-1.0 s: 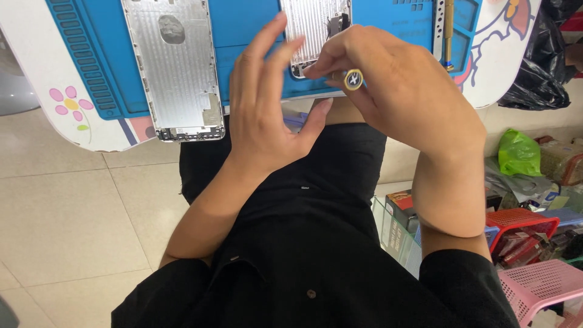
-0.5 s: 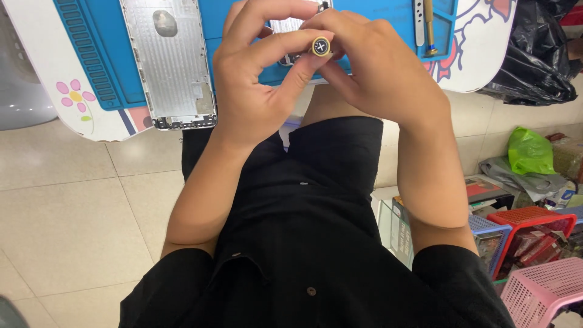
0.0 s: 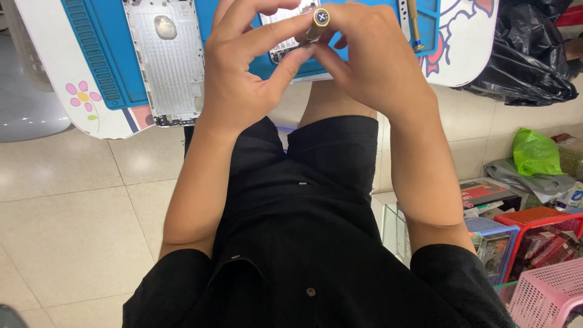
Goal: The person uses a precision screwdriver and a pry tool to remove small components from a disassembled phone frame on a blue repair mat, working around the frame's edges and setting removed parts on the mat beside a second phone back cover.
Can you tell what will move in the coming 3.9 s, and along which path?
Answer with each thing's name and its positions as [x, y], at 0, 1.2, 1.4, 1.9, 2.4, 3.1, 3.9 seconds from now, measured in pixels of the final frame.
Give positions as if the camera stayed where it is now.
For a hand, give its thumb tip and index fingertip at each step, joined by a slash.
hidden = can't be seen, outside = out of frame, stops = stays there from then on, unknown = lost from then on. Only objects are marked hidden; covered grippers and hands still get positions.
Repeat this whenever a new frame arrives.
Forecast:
gold precision screwdriver: [315, 27] [321, 33] [338, 28] [400, 15] [391, 24] [383, 23] [392, 21]
left hand: [312, 52]/[307, 22] [313, 48]/[296, 20] [291, 25]/[290, 4] [320, 42]/[323, 5] [350, 52]/[336, 1] [354, 53]/outside [357, 46]/outside
right hand: [311, 50]/[310, 35] [310, 52]/outside [318, 43]/outside [380, 13]/[401, 3] [378, 13]/[393, 18] [368, 15]/[385, 17] [380, 14]/[394, 13]

